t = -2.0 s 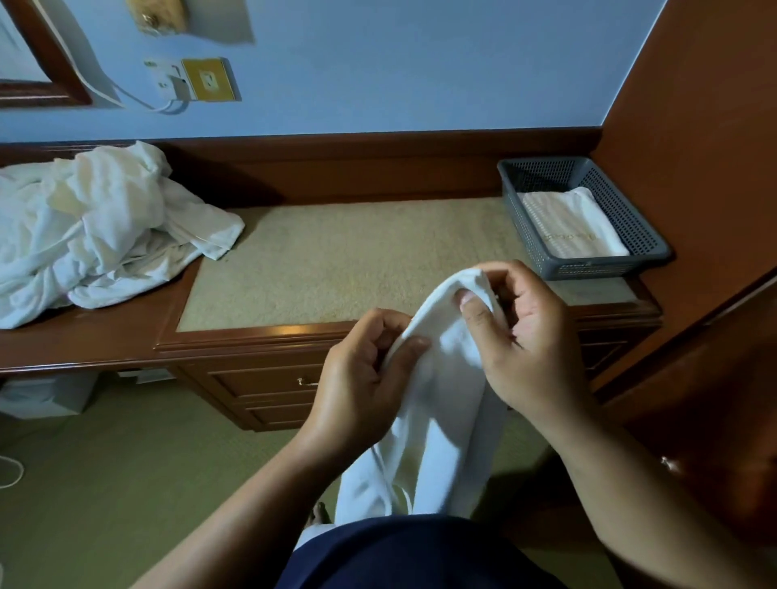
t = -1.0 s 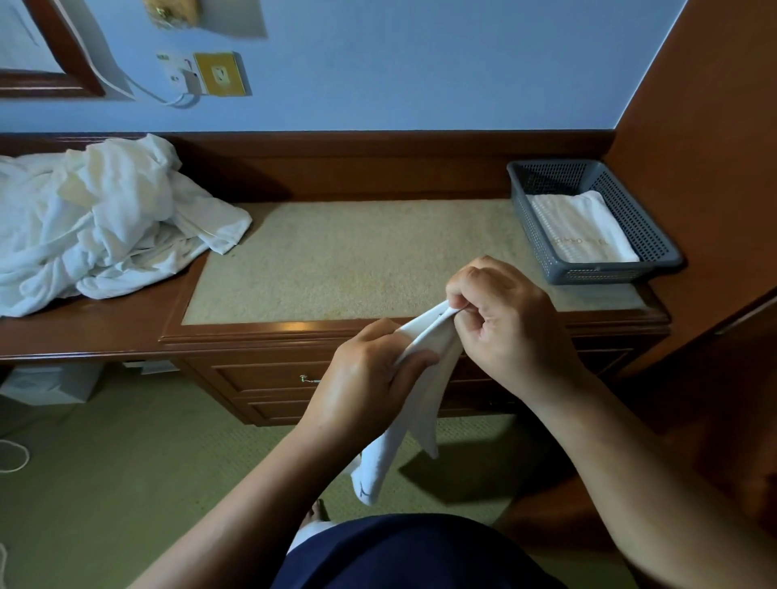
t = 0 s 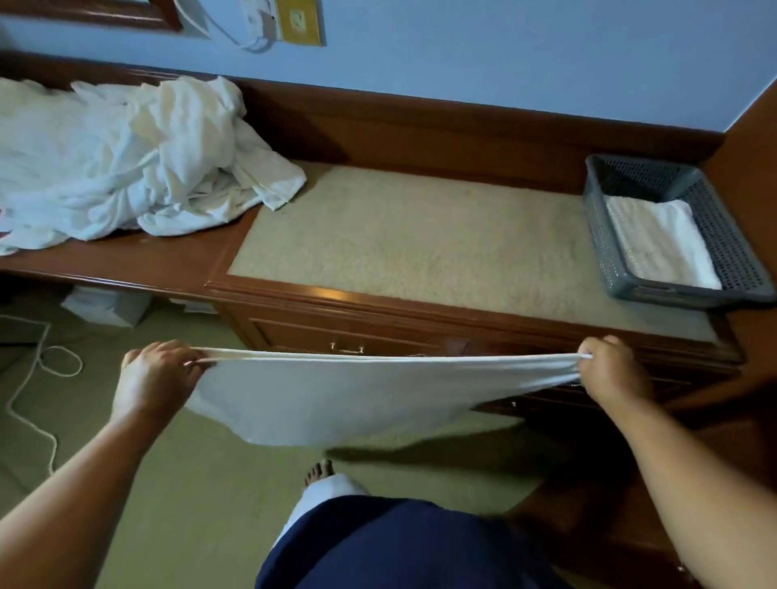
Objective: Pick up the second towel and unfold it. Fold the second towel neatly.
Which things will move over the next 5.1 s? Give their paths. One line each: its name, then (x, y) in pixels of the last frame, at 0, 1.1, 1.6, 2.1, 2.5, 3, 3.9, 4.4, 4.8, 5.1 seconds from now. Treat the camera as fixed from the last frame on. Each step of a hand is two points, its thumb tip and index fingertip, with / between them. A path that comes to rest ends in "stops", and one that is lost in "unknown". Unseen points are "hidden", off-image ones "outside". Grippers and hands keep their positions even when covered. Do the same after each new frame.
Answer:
white towel with gold hotel lettering: (370, 395) (415, 224) (416, 234) (412, 225) (403, 243) (416, 247) (419, 247) (416, 261) (421, 261) (433, 268)
left hand: (196, 367)/(199, 364) (307, 119)/(304, 120) unknown
right hand: (593, 366)/(588, 369) (566, 149)/(565, 150) (539, 169)/(537, 164) (528, 187)/(530, 182) (536, 300)/(556, 310) (560, 319)/(570, 335) (455, 308)/(447, 291) (399, 288)/(394, 274) (374, 275)/(371, 255) (347, 259)/(341, 237)

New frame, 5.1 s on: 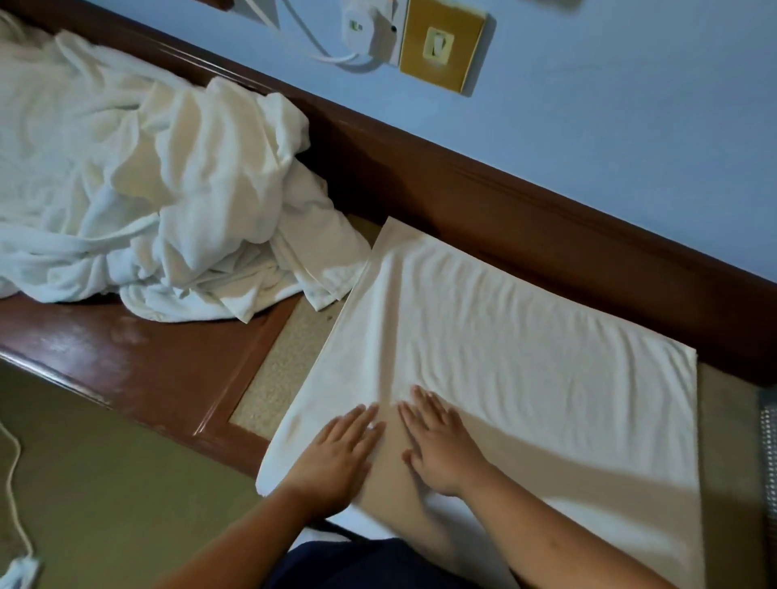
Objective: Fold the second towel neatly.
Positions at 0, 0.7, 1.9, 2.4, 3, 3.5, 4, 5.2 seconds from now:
white towel with gold hotel lettering: (504, 419) (504, 419) (522, 422) (539, 433) (537, 436) (535, 460) (531, 459) (538, 446)
left hand: (367, 464)/(375, 422) (403, 293)/(384, 260) (336, 501)/(332, 496) outside outside/(405, 587) outside outside (473, 506)/(472, 460)
right hand: (407, 447)/(403, 397) (441, 292)/(457, 266) (437, 286)/(431, 289) (604, 374)/(595, 333) outside outside outside (501, 489)/(512, 453)

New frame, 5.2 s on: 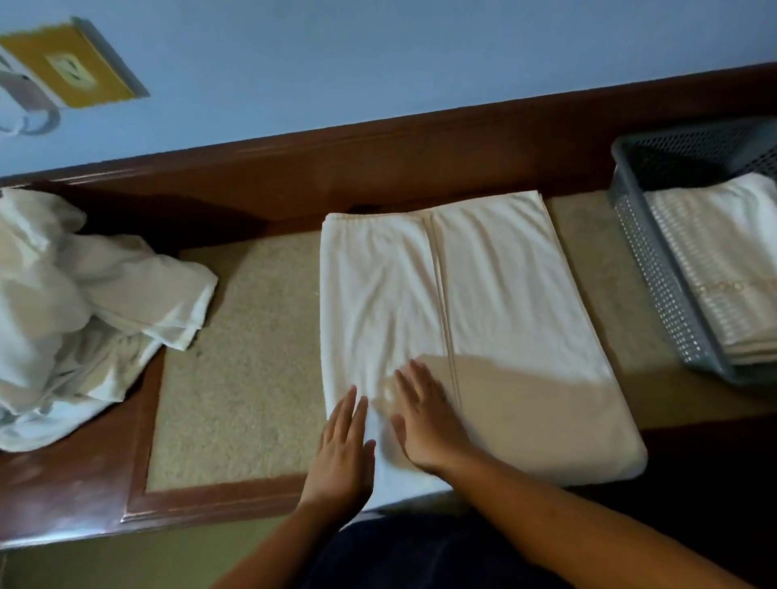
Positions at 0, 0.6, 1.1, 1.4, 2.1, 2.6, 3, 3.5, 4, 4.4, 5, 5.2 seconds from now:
white towel with gold hotel lettering: (461, 346) (461, 346) (461, 346) (461, 346) (452, 358) (416, 390) (395, 394) (394, 393) (404, 382) (396, 352) stops
left hand: (370, 440)/(361, 401) (368, 252)/(342, 228) (384, 309)/(360, 275) (386, 422)/(356, 378) (406, 504)/(374, 457) (290, 583)/(271, 519) outside/(245, 539) (367, 550)/(368, 515) (415, 486)/(408, 454) (422, 444)/(402, 396) (363, 257)/(345, 234) (352, 247)/(335, 225)
right hand: (395, 411)/(401, 373) (398, 246)/(412, 218) (457, 285)/(467, 255) (539, 400)/(583, 371) (595, 475)/(608, 462) (442, 491)/(456, 450) (368, 566)/(342, 515) (451, 524)/(436, 481) (509, 438)/(486, 409) (490, 384)/(472, 359) (422, 313)/(408, 291) (395, 258)/(403, 224)

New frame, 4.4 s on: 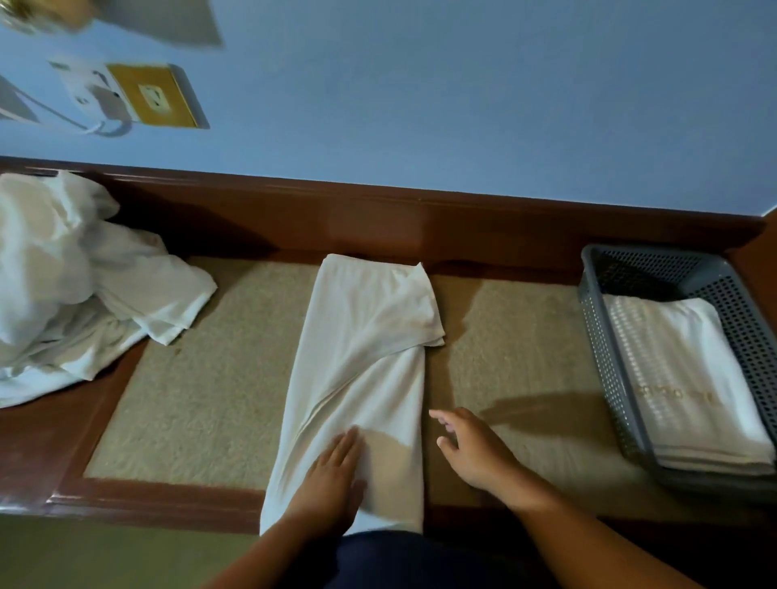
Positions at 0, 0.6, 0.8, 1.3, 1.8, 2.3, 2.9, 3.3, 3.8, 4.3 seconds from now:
white towel with gold hotel lettering: (362, 389) (364, 394) (364, 394) (364, 394) (364, 394) (364, 394) (359, 423) (357, 415) (361, 353) (365, 349)
left hand: (364, 479)/(357, 431) (353, 296)/(342, 273) (346, 286)/(335, 264) (369, 394)/(367, 358) (325, 521)/(318, 464) (277, 531)/(257, 496) (292, 576)/(282, 576) (284, 479)/(246, 429) (291, 334)/(309, 341) (333, 276)/(328, 277)
right hand: (440, 435)/(429, 409) (393, 357)/(386, 335) (381, 304)/(395, 276) (392, 372)/(393, 334) (403, 512)/(408, 460) (407, 541)/(449, 504) (393, 547)/(396, 546) (390, 488)/(442, 443) (402, 396)/(417, 348) (411, 260)/(422, 266)

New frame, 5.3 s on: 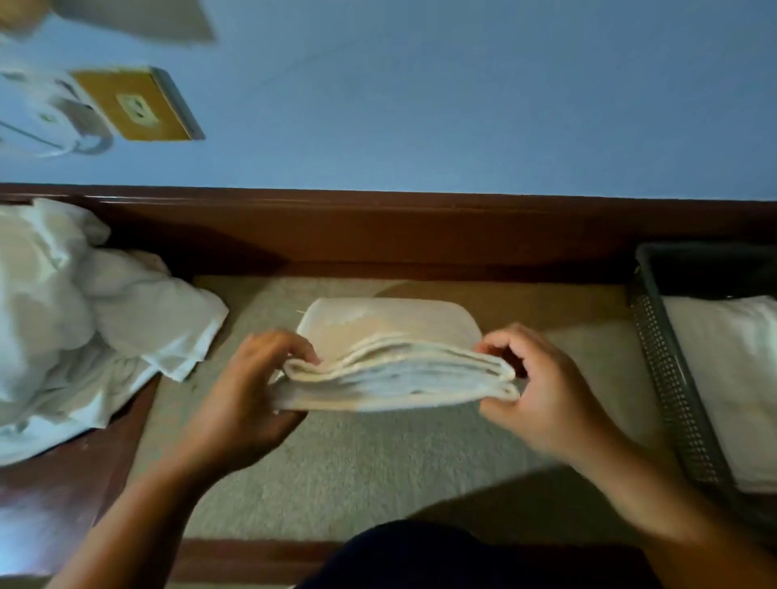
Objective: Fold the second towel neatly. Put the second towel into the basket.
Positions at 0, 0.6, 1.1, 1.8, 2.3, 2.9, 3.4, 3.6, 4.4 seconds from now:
white towel with gold hotel lettering: (395, 355) (379, 419) (378, 428) (375, 465) (375, 465) (375, 457) (420, 492) (602, 522) outside
left hand: (315, 398)/(315, 366) (320, 482)/(302, 493) (328, 501)/(298, 496) (332, 509)/(311, 459) (355, 434)/(338, 390) (339, 466)/(300, 431) (354, 490)/(363, 484) (477, 447)/(493, 455) outside/(761, 459)
right hand: (476, 402)/(474, 363) (431, 491)/(447, 492) (425, 506)/(455, 496) (410, 512)/(424, 461) (401, 425)/(418, 381) (432, 462)/(468, 444) (492, 476)/(490, 487) (651, 457)/(634, 467) outside

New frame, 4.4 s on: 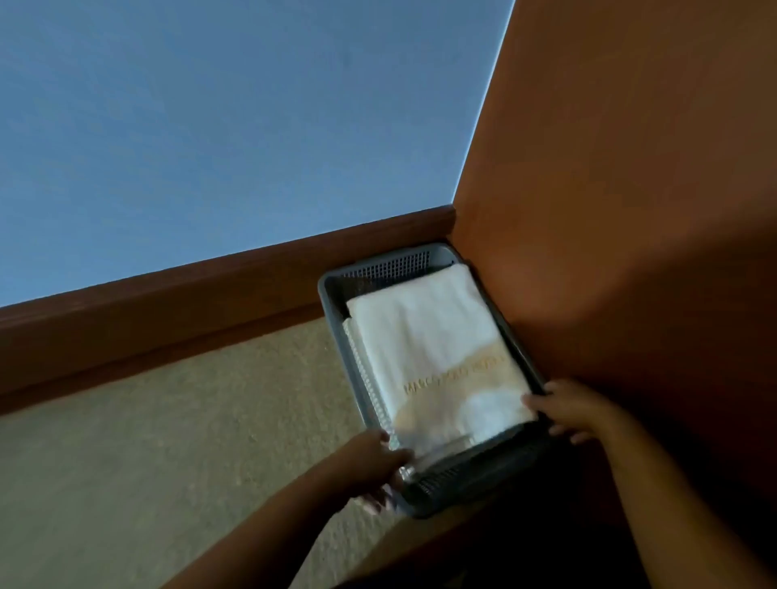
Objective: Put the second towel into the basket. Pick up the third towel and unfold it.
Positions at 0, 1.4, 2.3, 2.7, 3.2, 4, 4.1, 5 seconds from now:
white towel with gold hotel lettering: (437, 364) (430, 379) stops
left hand: (411, 449)/(400, 452) outside outside unknown
right hand: (522, 397)/(528, 396) (147, 585)/(160, 542) outside outside unknown

